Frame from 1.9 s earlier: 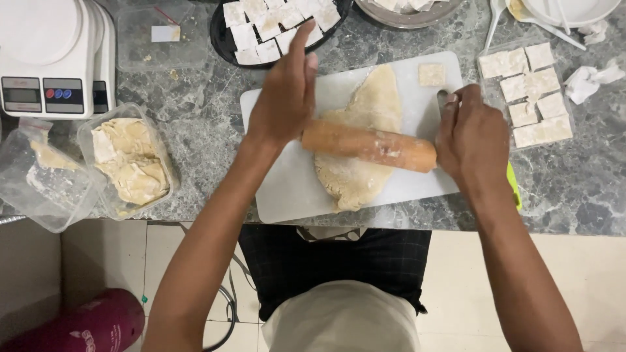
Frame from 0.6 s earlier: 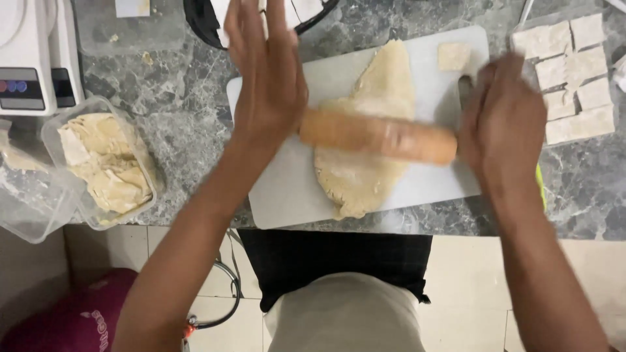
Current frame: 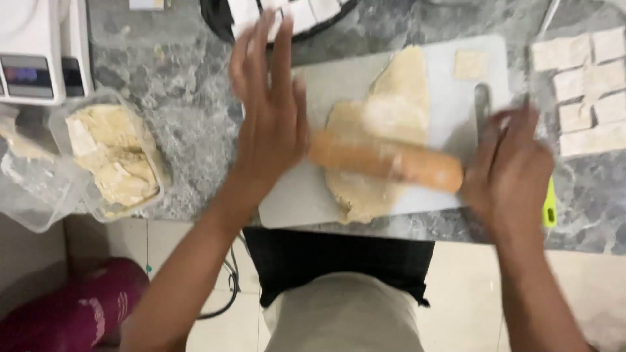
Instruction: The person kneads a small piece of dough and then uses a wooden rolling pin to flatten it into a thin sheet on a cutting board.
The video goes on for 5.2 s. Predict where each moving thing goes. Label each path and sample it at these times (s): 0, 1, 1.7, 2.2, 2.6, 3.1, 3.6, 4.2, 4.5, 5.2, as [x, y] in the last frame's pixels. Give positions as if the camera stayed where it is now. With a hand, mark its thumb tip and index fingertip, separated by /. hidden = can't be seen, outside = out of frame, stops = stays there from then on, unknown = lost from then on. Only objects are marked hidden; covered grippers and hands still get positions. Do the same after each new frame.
wooden rolling pin: [385, 161] [397, 117] [380, 156] [386, 151] [377, 120] [358, 88] [355, 75] [366, 106] [381, 140] [374, 126]
right hand: [492, 134]/[491, 108] [500, 79]/[513, 63] [482, 144]/[481, 128] [334, 222]/[353, 187] [341, 215]/[345, 191] [353, 215]/[354, 197] [356, 216]/[352, 201] [375, 245]/[381, 221] [499, 147]/[510, 127] [463, 71]/[467, 90]

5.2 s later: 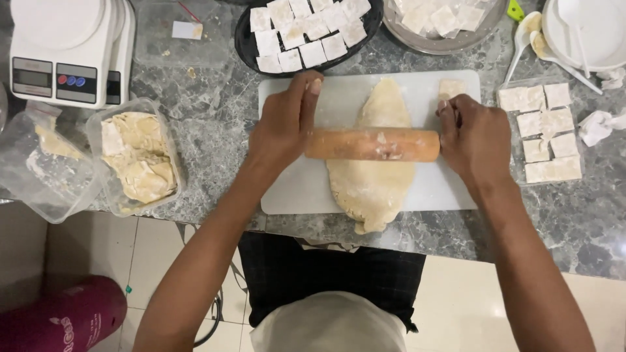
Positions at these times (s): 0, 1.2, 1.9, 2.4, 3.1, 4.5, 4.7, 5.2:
wooden rolling pin: [373, 145] [374, 125] [376, 118] [375, 112] [373, 124] [370, 172] [368, 170] [366, 177]
left hand: [313, 86]/[321, 84] [310, 59]/[316, 64] [319, 61]/[308, 87] [320, 58]/[311, 79] [320, 81]/[313, 101] [300, 117]/[296, 141] [304, 118]/[297, 142] [303, 120]/[295, 138]
right hand: [447, 106]/[450, 121] [440, 66]/[456, 95] [441, 55]/[459, 88] [441, 45]/[461, 75] [451, 65]/[457, 89] [450, 135]/[459, 150] [425, 93]/[434, 105] [374, 39]/[373, 55]

